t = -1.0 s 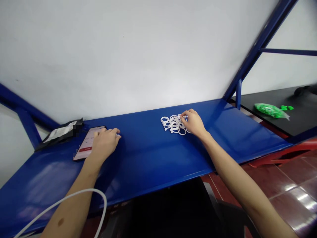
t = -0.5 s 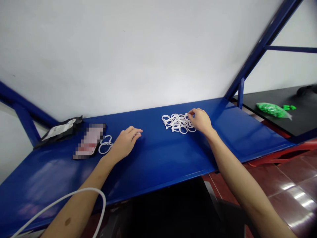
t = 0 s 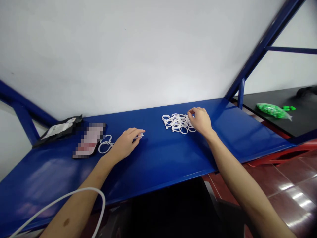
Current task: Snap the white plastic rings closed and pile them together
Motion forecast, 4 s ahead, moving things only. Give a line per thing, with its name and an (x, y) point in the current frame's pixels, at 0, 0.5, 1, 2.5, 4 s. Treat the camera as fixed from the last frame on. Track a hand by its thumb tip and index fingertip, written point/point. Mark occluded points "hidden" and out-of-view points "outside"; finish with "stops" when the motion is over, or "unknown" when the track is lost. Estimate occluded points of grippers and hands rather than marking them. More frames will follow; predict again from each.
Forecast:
white plastic ring: (140, 136) (154, 139) (153, 141) hidden hidden
white plastic ring: (106, 139) (106, 139) (106, 139) (135, 131) (148, 141)
white plastic ring: (105, 147) (105, 147) (105, 147) (127, 135) (156, 140)
left hand: (140, 136)/(145, 132) (151, 138)/(151, 137) (150, 139)/(151, 143) (136, 133)/(138, 127) (147, 138)/(148, 140)
right hand: (189, 113)/(188, 114) (154, 141)/(153, 139) (156, 141)/(156, 143) (161, 128)/(157, 125) (159, 137)/(157, 135)

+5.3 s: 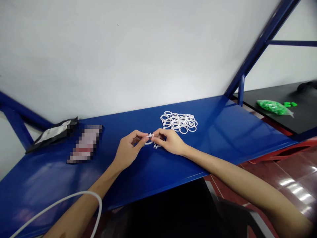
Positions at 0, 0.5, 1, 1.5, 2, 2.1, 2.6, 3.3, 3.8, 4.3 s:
white plastic ring: (158, 144) (158, 144) (158, 144) (159, 142) (155, 142) (155, 141) (151, 141) (153, 144) (154, 139) hidden
left hand: (149, 137)/(146, 138) (149, 139)/(149, 139) (149, 143)/(151, 146) (151, 149)/(159, 144) (153, 148)/(155, 148) (153, 147)/(155, 148) (150, 139)/(150, 140) (150, 142)/(151, 143) (148, 139)/(150, 134) (146, 140)/(148, 135)
right hand: (151, 139)/(152, 139) (152, 139)/(153, 141) (153, 144)/(152, 146) (176, 111)/(174, 112) (178, 110)/(176, 112) (177, 111)/(174, 112) (155, 140)/(153, 139) (154, 143)/(154, 146) (156, 138)/(157, 139) (183, 114)/(182, 114)

